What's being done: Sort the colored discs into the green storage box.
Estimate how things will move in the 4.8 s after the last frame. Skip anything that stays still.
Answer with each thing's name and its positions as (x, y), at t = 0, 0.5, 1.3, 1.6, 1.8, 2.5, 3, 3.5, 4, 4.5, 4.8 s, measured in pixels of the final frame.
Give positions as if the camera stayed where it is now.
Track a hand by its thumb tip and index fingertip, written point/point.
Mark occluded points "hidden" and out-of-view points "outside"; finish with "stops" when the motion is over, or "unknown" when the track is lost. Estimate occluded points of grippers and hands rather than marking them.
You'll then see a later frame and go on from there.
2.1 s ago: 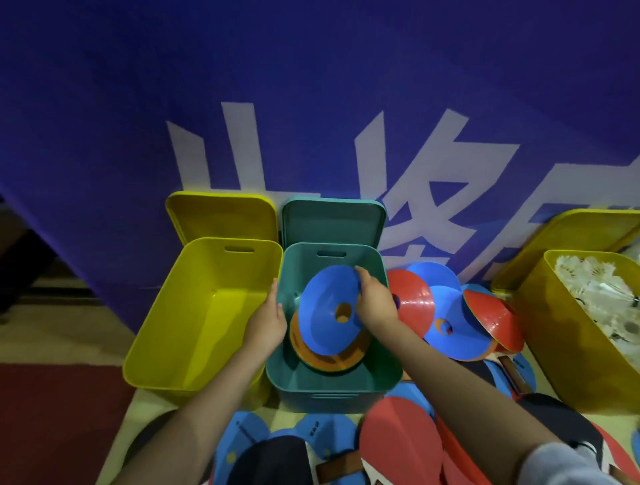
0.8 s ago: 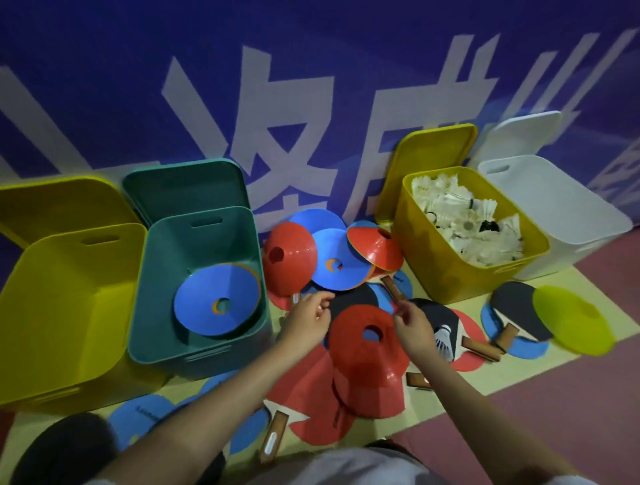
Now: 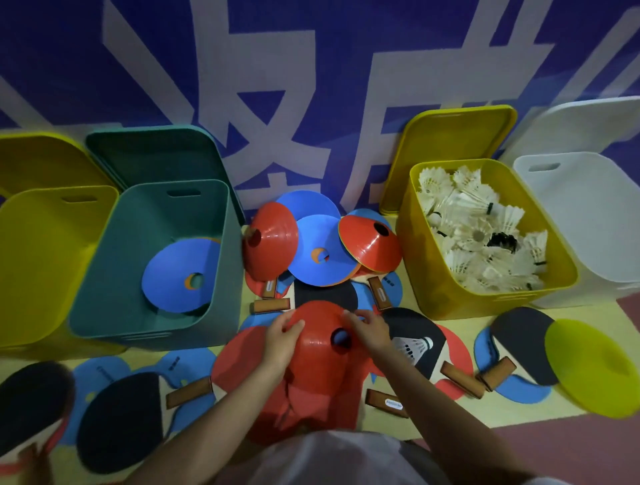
red disc cone: (323, 346) (335, 259) (365, 272) (361, 271) (354, 275) (315, 278) (281, 263) (280, 271) (197, 235) (181, 275) (186, 275)
red disc cone: (270, 241) (270, 241) (275, 230) (272, 226) (273, 217) (205, 220) (148, 256) (190, 278) (164, 281) hidden hidden
left hand: (302, 323)/(299, 314) (332, 284)/(347, 277) (301, 229)/(271, 210) (295, 231)/(274, 208) (274, 216)/(269, 202) (155, 206)/(161, 190) (110, 240)/(113, 211) (165, 268)/(164, 257) (135, 228)/(139, 207) (107, 242)/(99, 216) (109, 242)/(101, 216)
right hand: (341, 309)/(351, 315) (360, 250)/(354, 252) (407, 273)/(417, 249) (402, 269)/(409, 245) (394, 273)/(400, 250) (353, 287)/(361, 260) (314, 277)/(326, 251) (311, 286)/(326, 262) (245, 228)/(251, 196) (208, 266)/(220, 241) (211, 270)/(222, 250)

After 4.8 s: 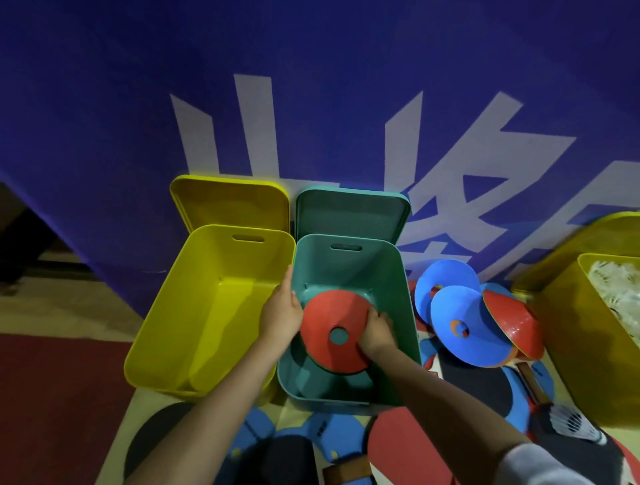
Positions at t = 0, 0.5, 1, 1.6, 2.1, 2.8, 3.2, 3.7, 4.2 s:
red disc cone: (338, 331) (347, 344) stops
blue disc cone: (468, 326) (468, 326) (468, 326) (475, 324) (474, 314) (453, 296) (370, 287) (350, 317) (344, 334)
red disc cone: (514, 323) (514, 323) (514, 323) (509, 315) (536, 313) (534, 299) (473, 302) (432, 296) (411, 302)
yellow disc cone: hidden hidden hidden hidden (495, 327) (520, 338) stops
left hand: (294, 291)/(287, 263) (381, 295)/(388, 282) (469, 329)/(454, 306) (447, 324)/(447, 316) (447, 305)/(443, 298) (404, 284)/(400, 257) (314, 279)/(309, 253) (312, 301)/(316, 276) (321, 292)/(322, 275)
right hand: (364, 330)/(370, 309) (452, 304)/(445, 282) (569, 357)/(570, 340) (503, 331)/(519, 301) (550, 321)/(555, 297) (582, 283)/(569, 270) (535, 295)/(535, 268) (485, 314)/(485, 295) (469, 321)/(471, 295)

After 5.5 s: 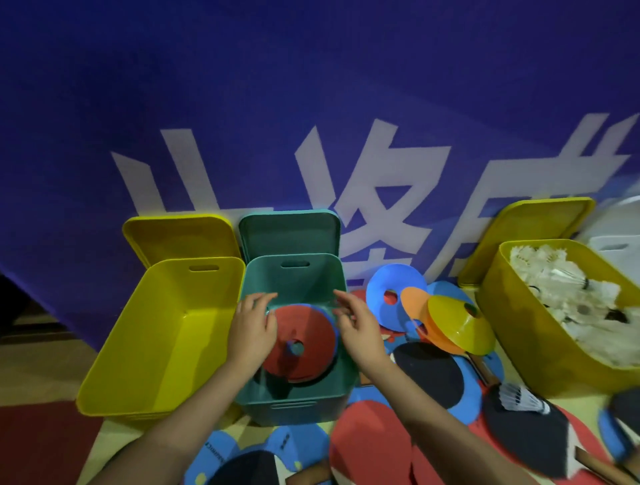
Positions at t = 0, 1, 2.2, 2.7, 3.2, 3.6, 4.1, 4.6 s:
orange disc cone: (420, 313) (433, 320) (417, 339) (425, 334) (413, 296) (323, 297) (303, 335) (288, 370)
yellow disc cone: (461, 324) (459, 317) (473, 340) (490, 359) (470, 297) (404, 299) (380, 307) (298, 319)
left hand: (270, 313)/(271, 297) (418, 304)/(415, 310) (438, 362)/(412, 331) (427, 339)/(413, 324) (371, 269)/(377, 250) (276, 273)/(280, 259) (282, 321)/(275, 306) (246, 321)/(241, 288)
right hand: (339, 313)/(334, 294) (464, 325)/(470, 303) (481, 338)/(488, 321) (533, 348)/(532, 326) (528, 307)/(540, 281) (450, 309)/(456, 286) (421, 316)/(430, 293) (332, 303)/(328, 268)

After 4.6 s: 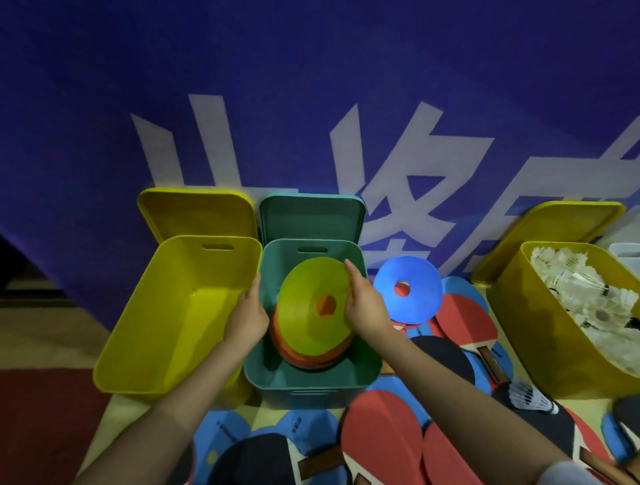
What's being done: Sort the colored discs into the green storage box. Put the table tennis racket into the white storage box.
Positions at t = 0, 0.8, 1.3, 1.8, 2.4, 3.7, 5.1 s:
yellow disc cone: (315, 306) (303, 326) (302, 329) (302, 329) (302, 329) (302, 329) hidden
blue disc cone: (408, 290) (408, 290) (408, 290) (411, 289) (411, 290) (314, 313) (322, 318)
red table tennis racket: (467, 323) (467, 323) (467, 323) (467, 323) (466, 313) (436, 340) (493, 331)
left hand: (262, 305)/(257, 271) (260, 301)/(256, 273) (376, 281)/(380, 261) (391, 282)/(378, 267) (389, 277)/(386, 260) (284, 314)/(282, 291) (386, 315)/(359, 290)
right hand: (353, 292)/(350, 257) (328, 319)/(336, 293) (453, 322)/(446, 304) (486, 338)/(491, 329) (479, 312)/(487, 305) (466, 337)/(470, 323) (503, 325)/(502, 307)

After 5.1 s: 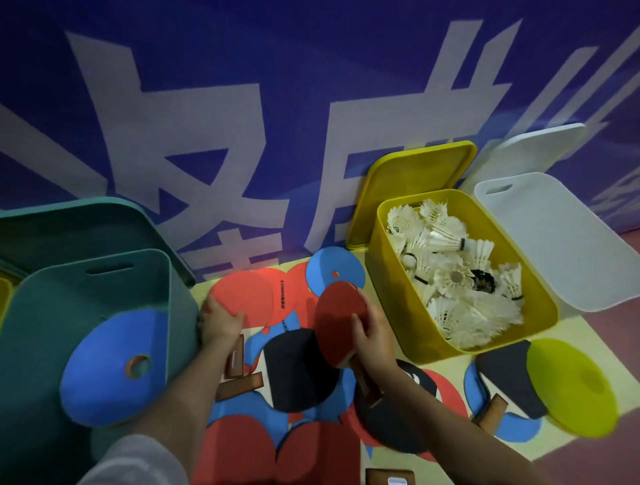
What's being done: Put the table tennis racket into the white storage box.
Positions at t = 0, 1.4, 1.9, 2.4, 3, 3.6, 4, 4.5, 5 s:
red table tennis racket: (341, 325) (443, 276) (587, 241) (561, 239) (519, 255) (517, 270) (517, 270) (517, 270) hidden
red table tennis racket: (241, 301) (330, 252) (476, 243) (499, 234) (498, 242) (524, 203) (542, 209) (504, 252) (492, 260)
left hand: (245, 316)/(209, 293) (294, 234)/(276, 205) (449, 216)/(437, 186) (480, 225)/(464, 206) (483, 226)/(470, 207) (504, 190)/(491, 171) (503, 187)/(508, 169) (406, 263)/(388, 244) (398, 270)/(388, 249)
right hand: (353, 314)/(356, 290) (466, 260)/(480, 232) (608, 234)/(623, 214) (566, 231)/(564, 214) (526, 251)/(518, 230) (554, 199)/(531, 205) (566, 212)/(567, 200) (522, 248)/(519, 230) (512, 267)/(507, 252)

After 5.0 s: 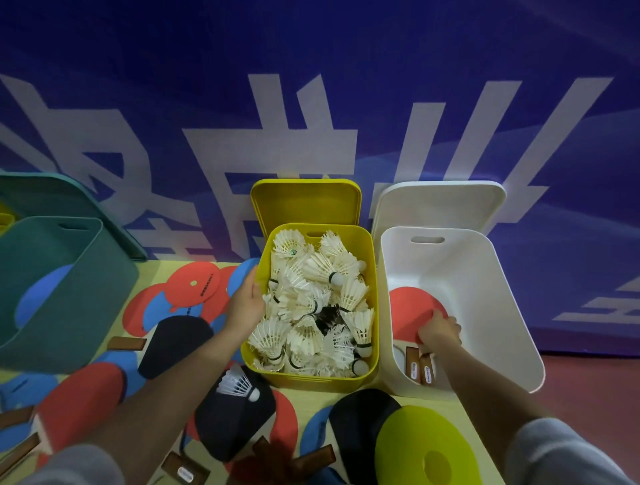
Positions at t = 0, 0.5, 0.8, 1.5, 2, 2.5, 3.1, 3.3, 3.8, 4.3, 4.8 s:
red table tennis racket: (414, 315) (427, 328) stops
black table tennis racket: (357, 428) (357, 428) (357, 428) (354, 437) (369, 448) (388, 468) (417, 355) (448, 322) (451, 297) (436, 312) (445, 338)
yellow disc cone: (427, 452) (427, 452) (427, 452) (430, 462) (443, 439) (508, 452) (563, 399) (575, 365) (555, 318) (492, 291) (352, 282)
left hand: (256, 284)/(260, 264) (259, 282)/(265, 272) (239, 318)/(251, 313) (330, 463)/(322, 425) (342, 467)/(327, 408) outside/(341, 418) (384, 388)/(364, 314) (418, 353)/(399, 289) (440, 308)/(407, 277) (424, 322)/(412, 308) (245, 302)/(256, 290)
right hand: (427, 327)/(436, 312) (423, 314)/(432, 291) (415, 426)/(434, 403) outside/(413, 440) outside/(462, 446) outside outside (612, 461)/outside (623, 374)/outside (569, 330)/(581, 308) (402, 310)/(410, 281)

